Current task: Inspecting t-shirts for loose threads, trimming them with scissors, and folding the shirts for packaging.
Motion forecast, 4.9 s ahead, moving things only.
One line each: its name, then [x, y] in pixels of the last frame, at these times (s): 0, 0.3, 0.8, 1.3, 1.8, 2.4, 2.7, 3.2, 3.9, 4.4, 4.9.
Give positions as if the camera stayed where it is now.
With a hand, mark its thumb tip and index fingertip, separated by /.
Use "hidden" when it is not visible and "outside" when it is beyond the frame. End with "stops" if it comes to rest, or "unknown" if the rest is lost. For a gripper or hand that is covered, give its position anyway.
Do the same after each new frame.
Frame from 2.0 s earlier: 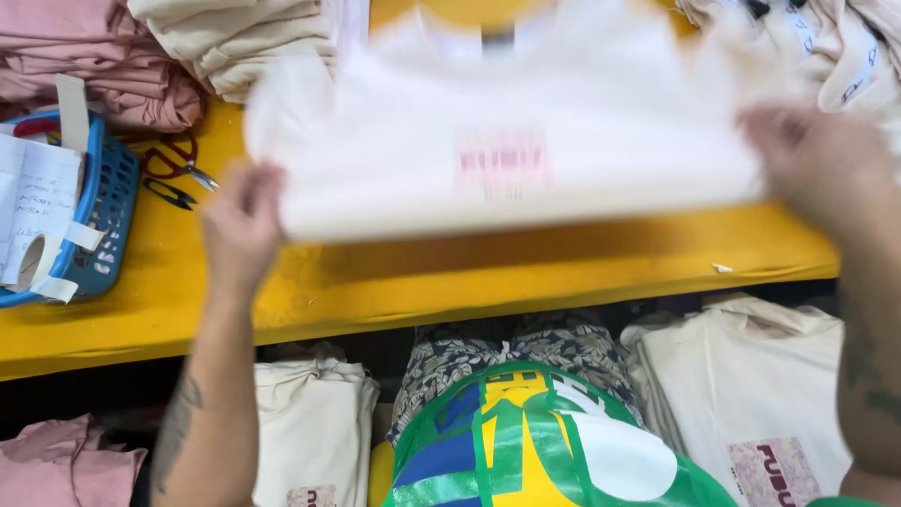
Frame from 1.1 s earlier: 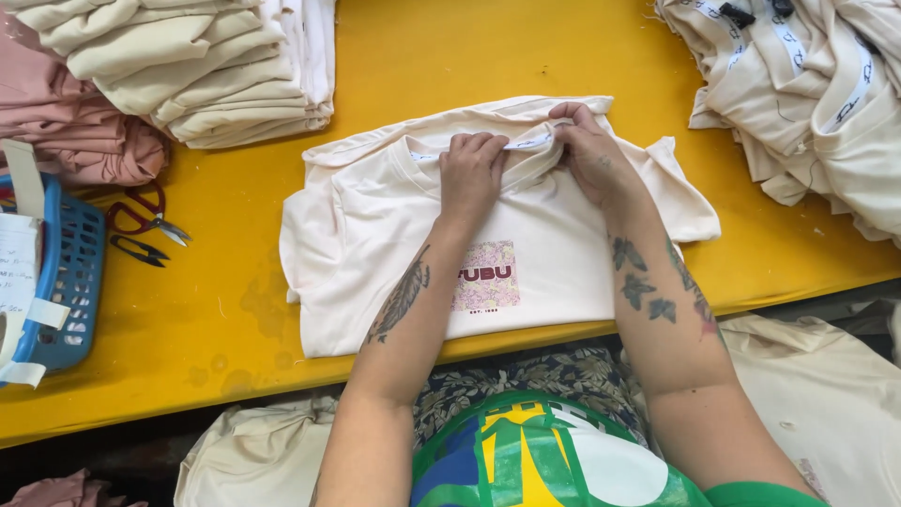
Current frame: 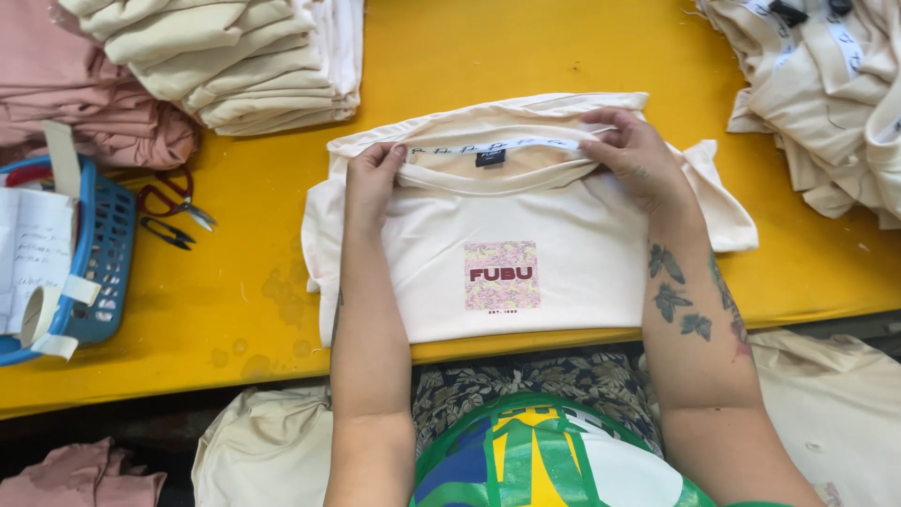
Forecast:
black thread snips: [166, 232] [166, 232] [166, 232] [166, 232] [166, 232] [166, 232] [166, 232] [166, 232] [199, 244] [218, 251] [212, 265]
left hand: [402, 148]/[405, 144] [384, 142]/[379, 126] [416, 160]/[409, 142] [410, 184]/[408, 178] [424, 195]/[426, 189] [414, 199]/[418, 194] [426, 199]/[426, 194] [418, 212]/[418, 207] [174, 222]/[171, 212] [217, 250]/[214, 243] [220, 273]/[204, 260]
right hand: [584, 148]/[588, 113] [597, 137]/[607, 104] [430, 186]/[427, 147] [437, 179]/[436, 176] [436, 184]/[431, 182] [436, 184]/[438, 184] [432, 189]/[441, 189] [433, 185]/[439, 185] [428, 222]/[422, 201] [431, 210]/[426, 202] [436, 200]/[424, 187]

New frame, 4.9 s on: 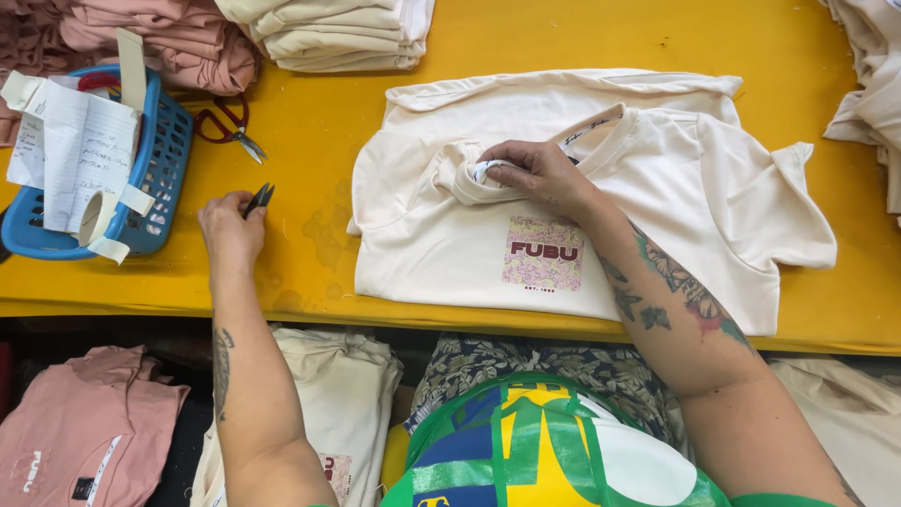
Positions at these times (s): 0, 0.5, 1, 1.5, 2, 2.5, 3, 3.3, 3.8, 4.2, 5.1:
black thread snips: [258, 201] [423, 186] [480, 169] [475, 165] [485, 167] [481, 168] [455, 180] [451, 182] [479, 176] [494, 189] [492, 162]
left hand: [262, 211]/[250, 196] [432, 195]/[441, 163] [462, 179]/[476, 157] [463, 175]/[474, 148] [465, 175]/[480, 153] [464, 174]/[475, 149] [477, 175]/[465, 169] [484, 186]/[464, 157] [475, 178]/[475, 149] [483, 164]/[484, 160] [471, 169]/[479, 128]
right hand: [489, 170]/[479, 155] [485, 168]/[481, 173] [487, 172]/[481, 174] [487, 169]/[480, 172] [487, 169]/[482, 171] [486, 169]/[481, 169] [486, 170]/[478, 165] [487, 166]/[480, 162] [490, 164]/[486, 152] [495, 160]/[496, 156] [496, 157]/[494, 150]

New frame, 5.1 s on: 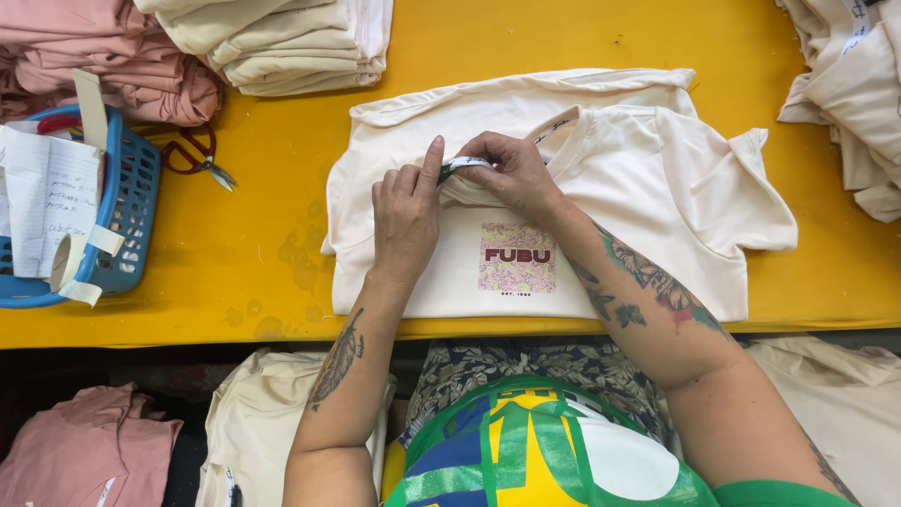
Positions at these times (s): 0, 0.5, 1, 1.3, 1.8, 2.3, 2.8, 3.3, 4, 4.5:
cream FUBU t-shirt: [539, 199] [540, 198] [541, 198] [541, 198] [539, 197] [532, 197] [532, 201] [534, 211] [515, 201] [509, 206]
black thread snips: [443, 175] [448, 172] [446, 174] [409, 188] [401, 191] [368, 173] [374, 167] [368, 173] [497, 132] [482, 143]
left hand: [436, 179]/[438, 138] [438, 178]/[445, 140] [440, 182]/[443, 144] [437, 174]/[428, 152] [435, 178]/[431, 172] [390, 159]/[384, 165] [391, 158]/[386, 169] [380, 156]/[378, 157] [526, 118]/[521, 112] [514, 123]/[507, 125]
right hand: [459, 165]/[457, 158] [456, 167]/[455, 158] [457, 168]/[454, 156] [452, 174]/[448, 160] [462, 174]/[465, 147] [588, 121]/[578, 101] [611, 110]/[594, 74] [568, 195]/[562, 176] [523, 111]/[524, 109] [518, 117]/[520, 113]

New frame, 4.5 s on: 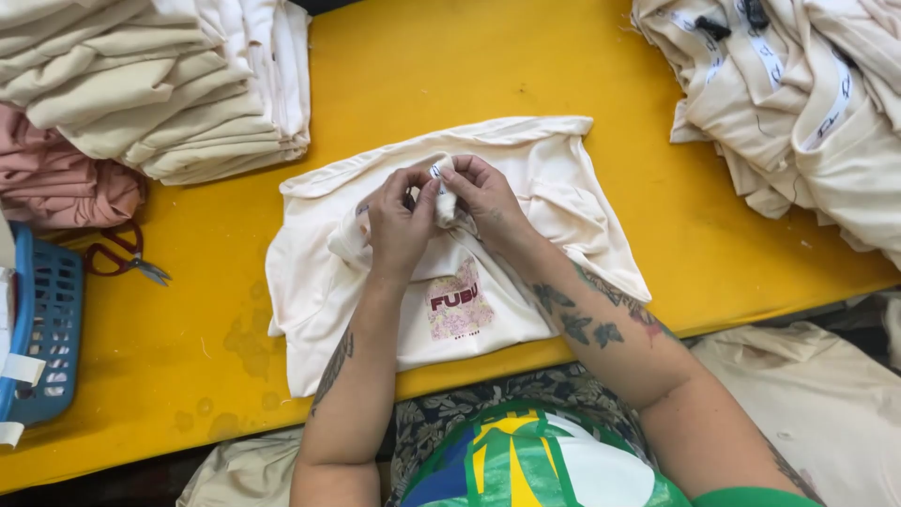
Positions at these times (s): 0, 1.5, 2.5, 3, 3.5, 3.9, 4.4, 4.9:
cream FUBU t-shirt: [448, 253] [453, 241] [465, 241] [453, 237] [433, 245] stops
black thread snips: [410, 200] [398, 196] [394, 196] [391, 183] [418, 176] stops
left hand: [436, 178]/[430, 180] [425, 184]/[425, 177] [416, 180]/[415, 175] [411, 166]/[395, 157] [423, 181]/[420, 164] [427, 183]/[424, 167] [425, 182]/[422, 165] [424, 176]/[424, 158]
right hand: [439, 170]/[441, 166] [435, 159]/[435, 162] [445, 163]/[447, 167] [436, 150]/[428, 152] [436, 157]/[428, 163] stops

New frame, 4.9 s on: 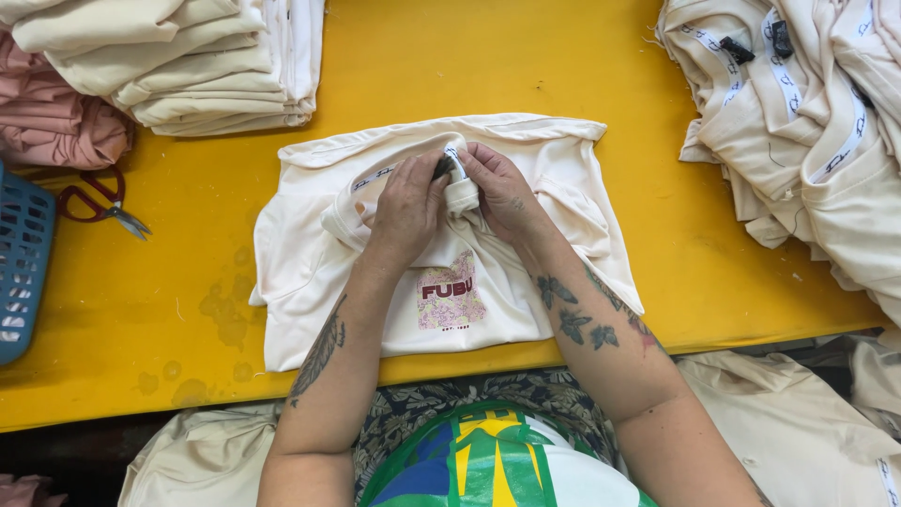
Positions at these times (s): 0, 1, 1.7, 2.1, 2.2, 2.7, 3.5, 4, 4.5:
black thread snips: [442, 168] [443, 168] [445, 169] [447, 168] [447, 170] [433, 165] [421, 192] [430, 168] [441, 166]
left hand: [445, 171]/[447, 153] [444, 172]/[445, 152] [446, 175]/[444, 155] [446, 175]/[444, 153] [446, 175]/[445, 151] [443, 171]/[433, 148] [437, 174]/[440, 172] [435, 169]/[436, 143] [440, 171]/[441, 146]

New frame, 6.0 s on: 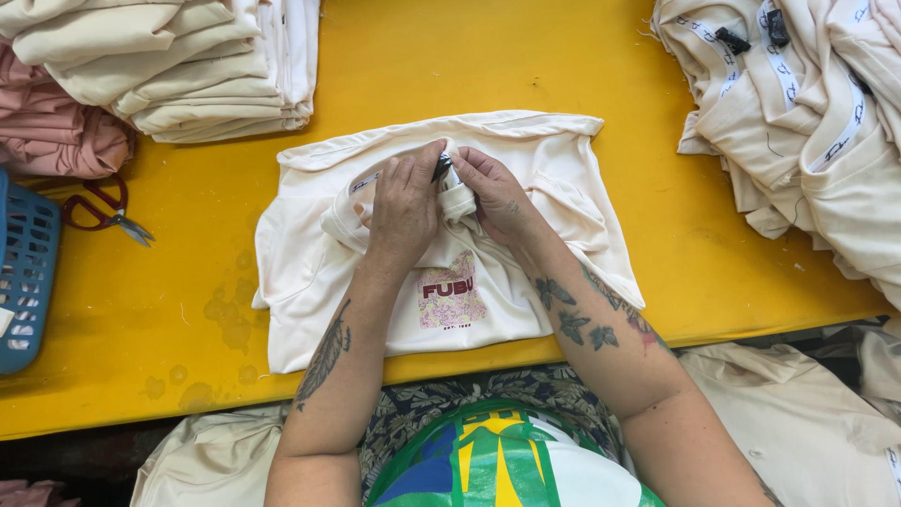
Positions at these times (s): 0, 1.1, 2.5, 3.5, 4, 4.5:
black thread snips: [441, 168] [412, 194] [412, 190] [438, 174] [439, 176] [425, 167]
left hand: [437, 172]/[443, 137] [434, 168]/[435, 162] [431, 177]/[429, 176] [440, 179]/[441, 157] [438, 177]/[442, 160] [429, 169]/[434, 147]

